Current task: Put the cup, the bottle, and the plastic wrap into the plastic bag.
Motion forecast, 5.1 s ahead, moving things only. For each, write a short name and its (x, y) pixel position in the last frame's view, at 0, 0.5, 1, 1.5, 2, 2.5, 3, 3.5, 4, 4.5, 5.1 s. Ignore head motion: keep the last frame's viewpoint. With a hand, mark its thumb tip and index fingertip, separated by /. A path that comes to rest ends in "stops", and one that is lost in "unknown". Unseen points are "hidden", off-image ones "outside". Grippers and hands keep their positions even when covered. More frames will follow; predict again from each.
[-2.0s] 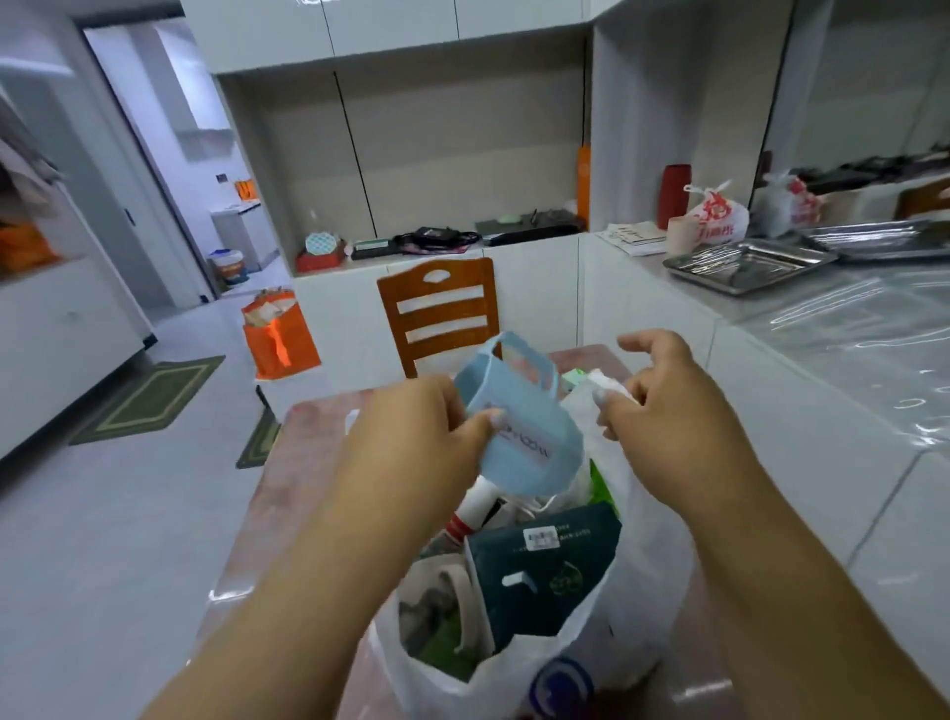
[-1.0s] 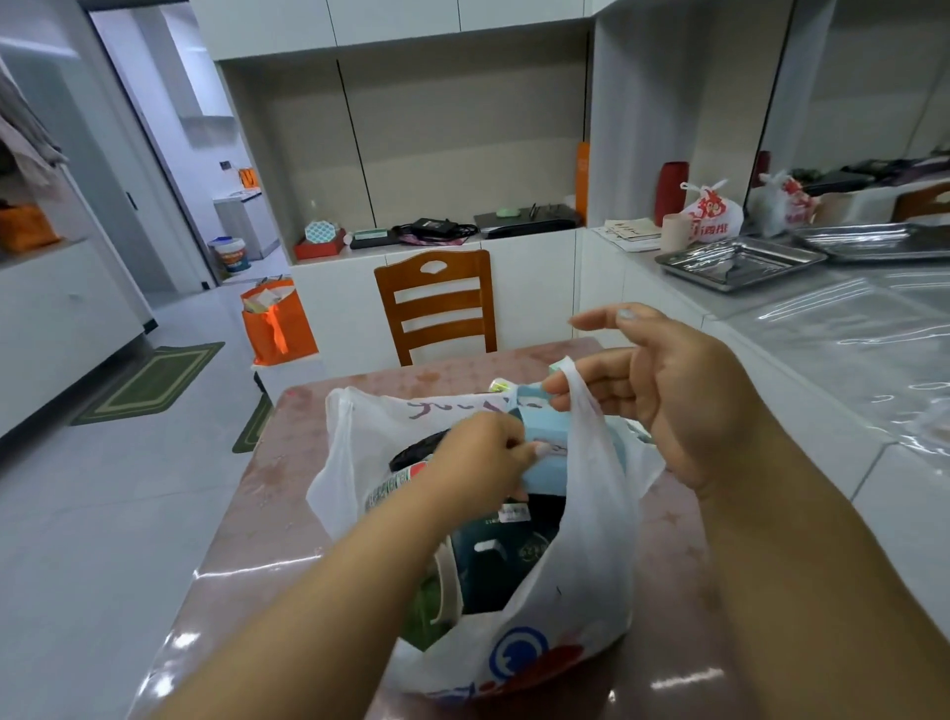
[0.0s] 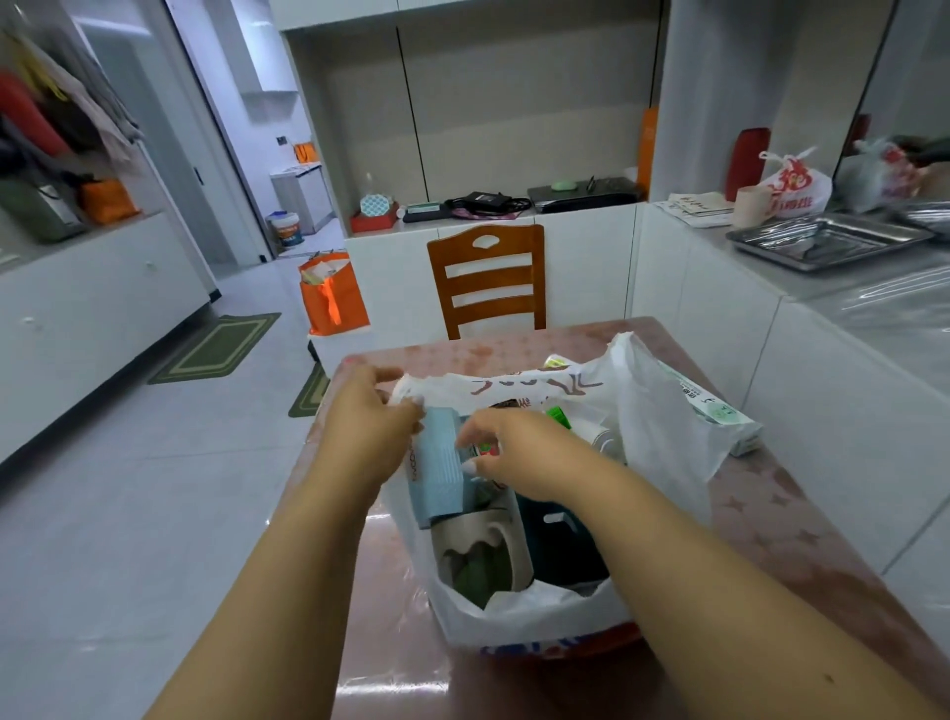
light blue plastic cup: (439, 466) (428, 452) (455, 476) (464, 464) stops
white plastic bag with cartoon face: (542, 527) (544, 515) (531, 511) (527, 521) (574, 534) (574, 534) (574, 534) (574, 534) (574, 534) (574, 534) (543, 556)
green and white plastic wrap roll: (560, 364) (560, 364) (560, 364) (560, 364) (560, 364) (560, 364) (589, 336) (608, 353) (562, 225) (420, 164) (521, 265)
long mint green and white box: (705, 405) (705, 405) (705, 405) (705, 405) (705, 405) (705, 405) (705, 405) (626, 345) (582, 251) (404, 258) (497, 350)
left hand: (421, 389)/(403, 364) (381, 344)/(394, 322) (373, 333)/(394, 322) (403, 343)/(410, 334) (482, 229)/(480, 247) (546, 310)/(544, 325) (546, 329)/(548, 343) (547, 332)/(550, 347) (514, 299)/(519, 311) (402, 356)/(409, 372) (440, 364)/(449, 370)
right hand: (463, 462)/(451, 429) (420, 455)/(399, 433) (427, 428)/(463, 419) (463, 401)/(477, 422) (572, 167)/(560, 197) (604, 355)/(609, 359) (619, 407)/(641, 392) (623, 419)/(677, 375) (579, 290)/(594, 284) (445, 221)/(455, 227) (524, 366)/(548, 280)

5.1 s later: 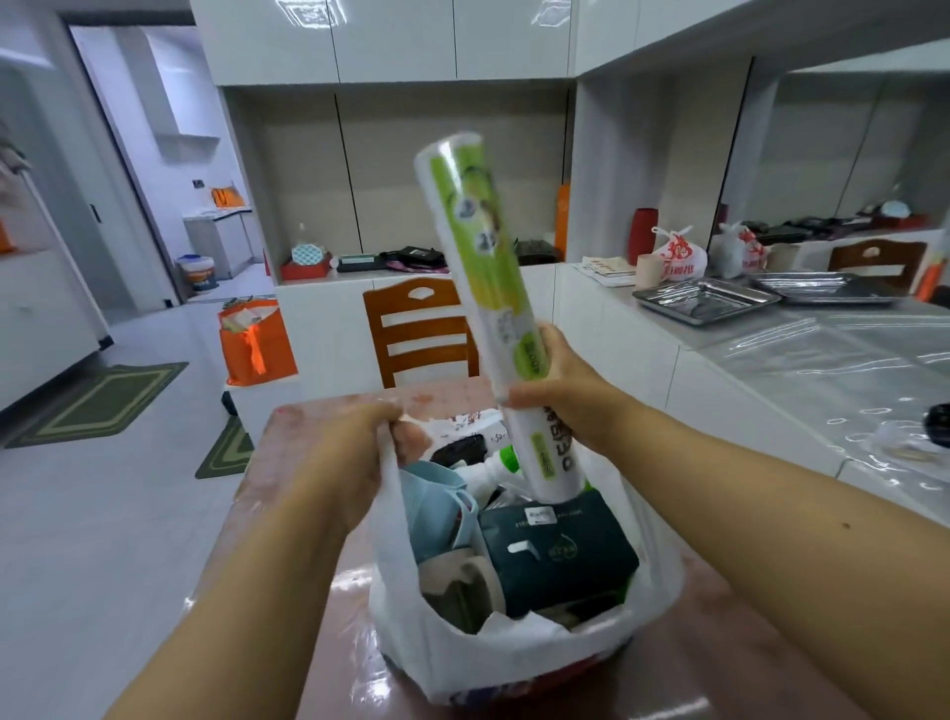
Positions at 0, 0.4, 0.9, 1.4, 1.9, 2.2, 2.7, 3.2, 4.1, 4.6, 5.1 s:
white plastic bag with cartoon face: (512, 586) (506, 565) (516, 570) (508, 539) (510, 547) (508, 549) (501, 550) (506, 548) (497, 556) (502, 515) (516, 519)
green and white plastic wrap roll: (502, 319) (495, 465) (520, 485) (520, 485) (537, 489) (547, 490) (536, 490) stops
long mint green and white box: (474, 391) (496, 422) (523, 434) (523, 434) (544, 437) (543, 446) (491, 454) (468, 434) (525, 435) stops
left hand: (408, 408)/(416, 413) (294, 365)/(346, 393) (341, 356)/(363, 388) (360, 320)/(372, 347) (550, 492)/(544, 403) (537, 508)/(540, 420) (502, 453)/(468, 440) (477, 420)/(432, 423) (328, 471)/(320, 490) (360, 290)/(375, 326) (382, 322)/(402, 347)
right hand: (490, 407)/(502, 330) (536, 507)/(503, 404) (597, 391)/(668, 333) (577, 304)/(558, 268) (563, 294)/(547, 299) (590, 296)/(583, 300) (598, 298)/(591, 295) (588, 290)/(579, 292) (587, 297)/(580, 293) (597, 249)/(587, 249) (563, 314)/(602, 284)

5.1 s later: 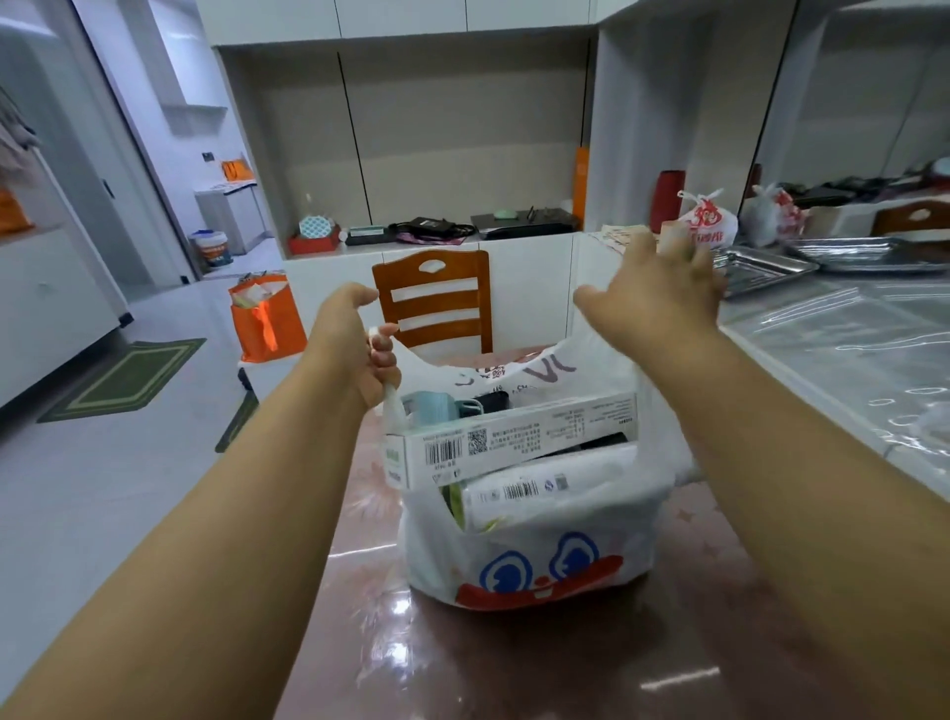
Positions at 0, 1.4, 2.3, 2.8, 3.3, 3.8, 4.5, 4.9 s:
white plastic bag with cartoon face: (527, 512) (510, 530) (540, 526) (538, 522) (534, 523) (515, 527) (521, 521) (524, 523)
green and white plastic wrap roll: (557, 482) (647, 601) (481, 315) (487, 314) (496, 342) (521, 370) (478, 341) (446, 359)
left hand: (379, 299)/(402, 325) (393, 318)/(407, 339) (341, 304)/(399, 331) (338, 304)/(393, 332) (334, 308)/(393, 327) (358, 296)/(410, 332) (346, 293)/(406, 316) (388, 281)/(388, 309)
right hand: (581, 287)/(626, 252) (557, 646)/(533, 559) (425, 328)/(432, 242) (417, 319)/(410, 235) (430, 366)/(406, 287) (404, 406)/(398, 340) (406, 332)/(407, 279) (523, 326)/(552, 318)

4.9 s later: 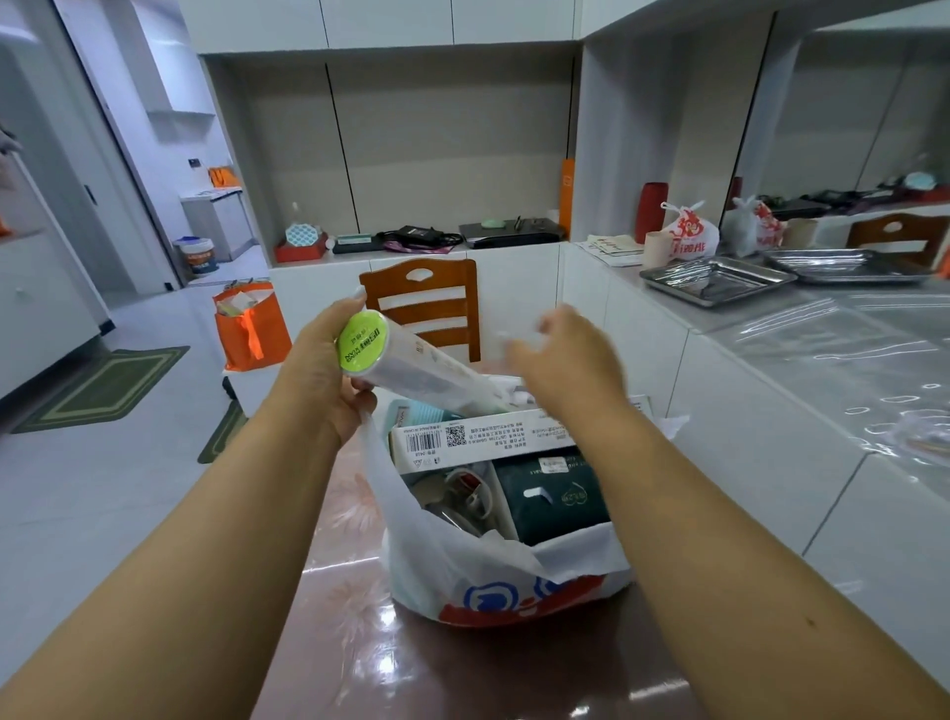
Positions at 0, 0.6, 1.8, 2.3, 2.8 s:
green and white plastic wrap roll: (426, 373) (428, 386) (472, 403) stops
left hand: (368, 294)/(369, 322) (342, 319)/(349, 343) (344, 319)/(380, 344) (360, 317)/(379, 340) (356, 331)/(354, 349)
right hand: (504, 339)/(534, 331) (582, 335)/(564, 297) (522, 328)/(513, 302) (600, 260)/(579, 292) (573, 269)/(577, 298)

